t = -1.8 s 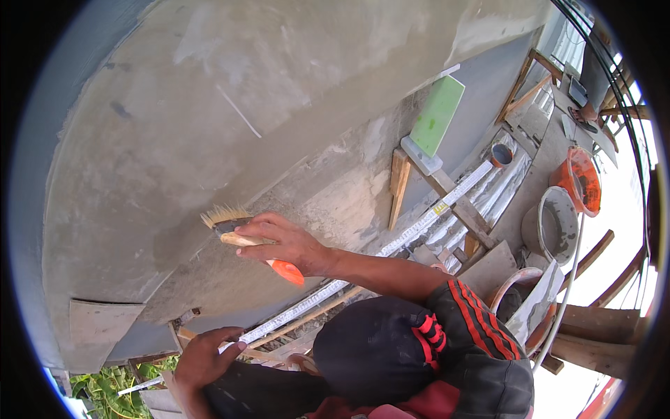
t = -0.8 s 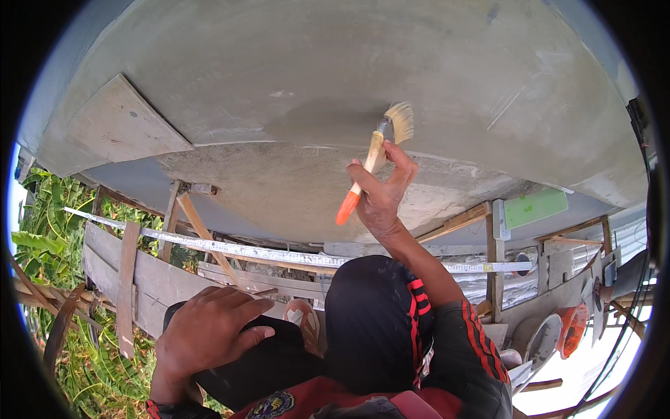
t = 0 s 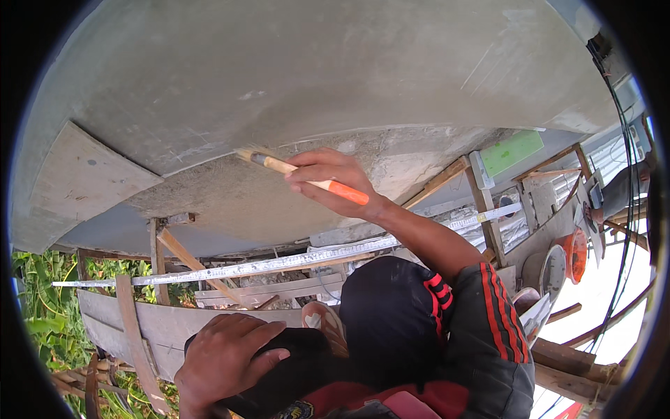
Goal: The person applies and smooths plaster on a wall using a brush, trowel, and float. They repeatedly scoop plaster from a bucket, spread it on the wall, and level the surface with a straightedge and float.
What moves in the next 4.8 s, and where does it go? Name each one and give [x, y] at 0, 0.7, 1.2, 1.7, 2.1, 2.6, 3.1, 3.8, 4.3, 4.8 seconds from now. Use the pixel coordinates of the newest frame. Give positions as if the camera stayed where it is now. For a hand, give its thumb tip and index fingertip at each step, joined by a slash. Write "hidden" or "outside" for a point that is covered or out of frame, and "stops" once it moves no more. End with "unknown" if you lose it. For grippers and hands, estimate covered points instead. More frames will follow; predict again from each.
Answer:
paintbrush with orange-tipped handle: [288, 170] [524, 144] [366, 162] [513, 135] [545, 144] [538, 147] [575, 192] [548, 275] [539, 260] [539, 260]
left hand: [286, 356]/[278, 329] [336, 298]/[325, 274] [331, 298]/[317, 276] [319, 274]/[310, 259] [288, 222]/[273, 219] [309, 203]/[292, 206] [354, 179]/[338, 181] [361, 169]/[340, 175] [370, 178]/[350, 184] [370, 184]/[351, 189]
right hand: [298, 191]/[290, 180] [525, 150]/[522, 145] [374, 188]/[372, 177] [519, 140]/[514, 133] [538, 143]/[541, 142] [527, 142]/[537, 140] [575, 187]/[574, 186] [546, 271]/[546, 275] [526, 277]/[526, 270] [517, 285]/[517, 281]

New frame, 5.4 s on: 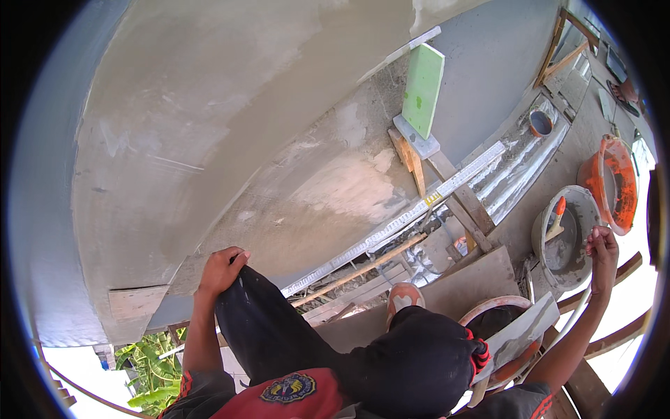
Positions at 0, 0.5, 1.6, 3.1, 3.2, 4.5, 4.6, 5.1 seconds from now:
short metal straightedge: [390, 59] [390, 59] [390, 59] [390, 59] [390, 59] [362, 84] stops
left hand: [247, 255]/[244, 258] [249, 255]/[245, 258] [247, 259]/[244, 258] [222, 253]/[225, 247] [221, 249]/[224, 242] [347, 112]/[345, 90] stops
right hand: [597, 229]/[594, 230] [592, 233]/[593, 229] [567, 215]/[567, 208] [281, 237]/[285, 221] [274, 243]/[279, 226] [422, 51]/[435, 43] [421, 49]/[431, 44] [430, 50]/[435, 43]

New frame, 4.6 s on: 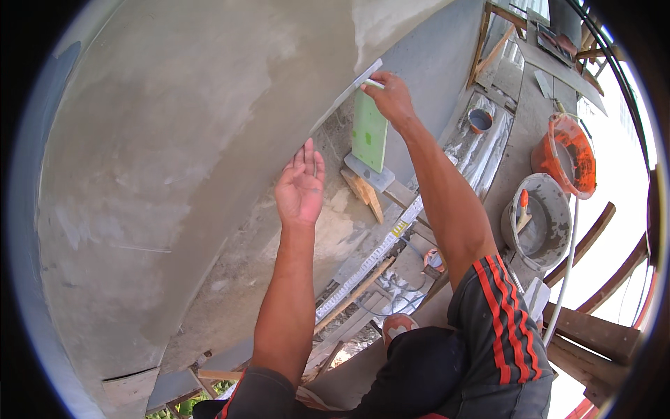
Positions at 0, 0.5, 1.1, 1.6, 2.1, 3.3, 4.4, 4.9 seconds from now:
green flat float: [370, 127] [373, 125] [400, 121] [549, 102] [574, 188] hidden hidden hidden
short metal straightedge: [313, 133] [315, 134] [314, 134] [320, 136] [287, 148] [196, 263] [207, 271] [205, 276]
left hand: [302, 165]/[294, 141] [302, 165]/[293, 142] [303, 166]/[291, 141] [304, 168]/[292, 141] [313, 164]/[296, 139] [296, 242]/[292, 233] [187, 322]/[186, 311] [188, 320]/[196, 313]
right hand: [363, 86]/[370, 77] [371, 85]/[374, 76] [422, 84]/[423, 80] [589, 135]/[589, 136] [566, 132]/[577, 136] [277, 197]/[289, 161] [289, 167]/[285, 159] [288, 171]/[286, 163]

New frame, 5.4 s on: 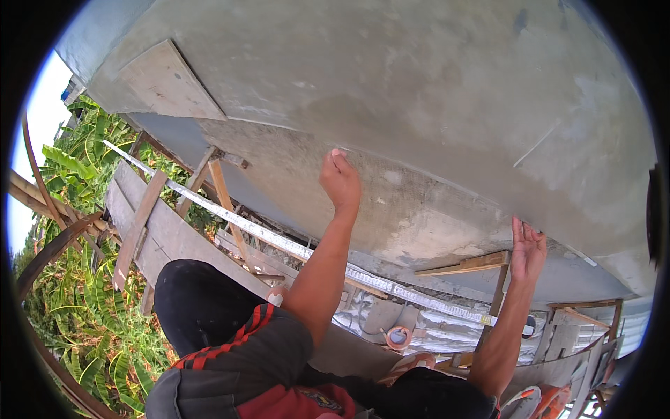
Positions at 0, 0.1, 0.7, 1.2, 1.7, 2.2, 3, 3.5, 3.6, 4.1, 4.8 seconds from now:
short metal straightedge: [455, 188] [455, 188] [460, 188] [449, 185] [458, 188] [468, 194] [463, 191] [465, 194] [459, 199] [491, 256] [509, 304]
metal nail: [337, 150] [331, 151] [306, 166] [319, 149] [315, 149] [308, 149] [300, 146] [296, 152] [295, 159] [333, 193] [409, 203]
left hand: [333, 152]/[340, 158] [331, 156]/[339, 161] [312, 171]/[322, 166] [332, 145]/[341, 137] [332, 143]/[337, 137] [326, 141]/[332, 137] [318, 139]/[325, 136] [311, 144]/[321, 140] [311, 152]/[320, 146] [349, 194]/[358, 189] [427, 215]/[429, 213]
right hand: [536, 229]/[537, 228] [536, 229]/[536, 227] [538, 232]/[541, 226] [542, 231]/[544, 222] [537, 226]/[545, 218] [535, 223]/[542, 217] [530, 217]/[539, 213] [517, 224]/[524, 220] [513, 231]/[517, 226] [528, 281]/[525, 273] [534, 333]/[530, 324]

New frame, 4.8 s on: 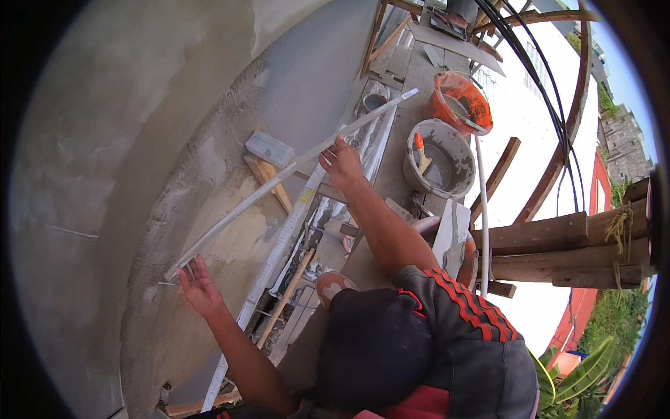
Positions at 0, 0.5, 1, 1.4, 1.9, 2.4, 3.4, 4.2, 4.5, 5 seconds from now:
short metal straightedge: [295, 166] [325, 152] [332, 130] [335, 137] [338, 130] stops
metal nail: [167, 284] [215, 242] [229, 181] [237, 190] [358, 209] hidden hidden hidden hidden hidden
left hand: [178, 269]/[181, 260] [225, 227]/[229, 227] [241, 168]/[245, 171] [249, 190]/[253, 195] [341, 215]/[341, 215] [355, 254]/[360, 249] [263, 360]/[251, 346] [192, 357]/[177, 341] [186, 357]/[178, 339] [191, 356]/[182, 337]
right hand: [340, 134]/[329, 136] [356, 119]/[357, 122] [380, 105]/[381, 108] [384, 117]/[383, 121] [377, 73]/[377, 71] [447, 162]/[444, 158] [460, 140]/[461, 142] [467, 155]/[462, 152] [466, 168]/[463, 167] [470, 169]/[470, 168]

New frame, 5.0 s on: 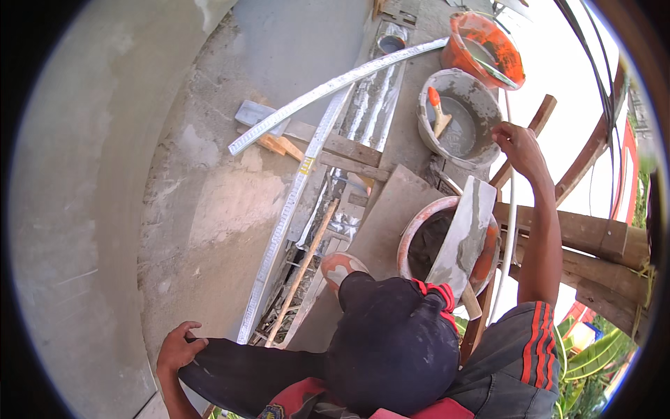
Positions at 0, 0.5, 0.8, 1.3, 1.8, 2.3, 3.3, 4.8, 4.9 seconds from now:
short metal straightedge: [337, 83] [337, 83] [337, 83] [340, 87] [341, 105] stops
grey block float: [259, 115] [259, 115] [250, 116] [259, 101] [291, 64] [470, 120] [475, 85] [237, 37] [237, 39]
left hand: [205, 346]/[197, 328] [253, 297]/[247, 281] [254, 223]/[247, 207] [247, 155]/[241, 145] [261, 175]/[254, 168] [240, 227]/[240, 215] [196, 338]/[188, 321] [198, 367]/[191, 356] [198, 367]/[191, 356]
right hand: [496, 132]/[496, 130] [270, 110]/[267, 104] [253, 130]/[264, 105] [251, 110]/[270, 90] [302, 43]/[276, 57] [457, 124]/[476, 103] [477, 93]/[487, 70] [235, 53]/[241, 17] [231, 60]/[235, 24]

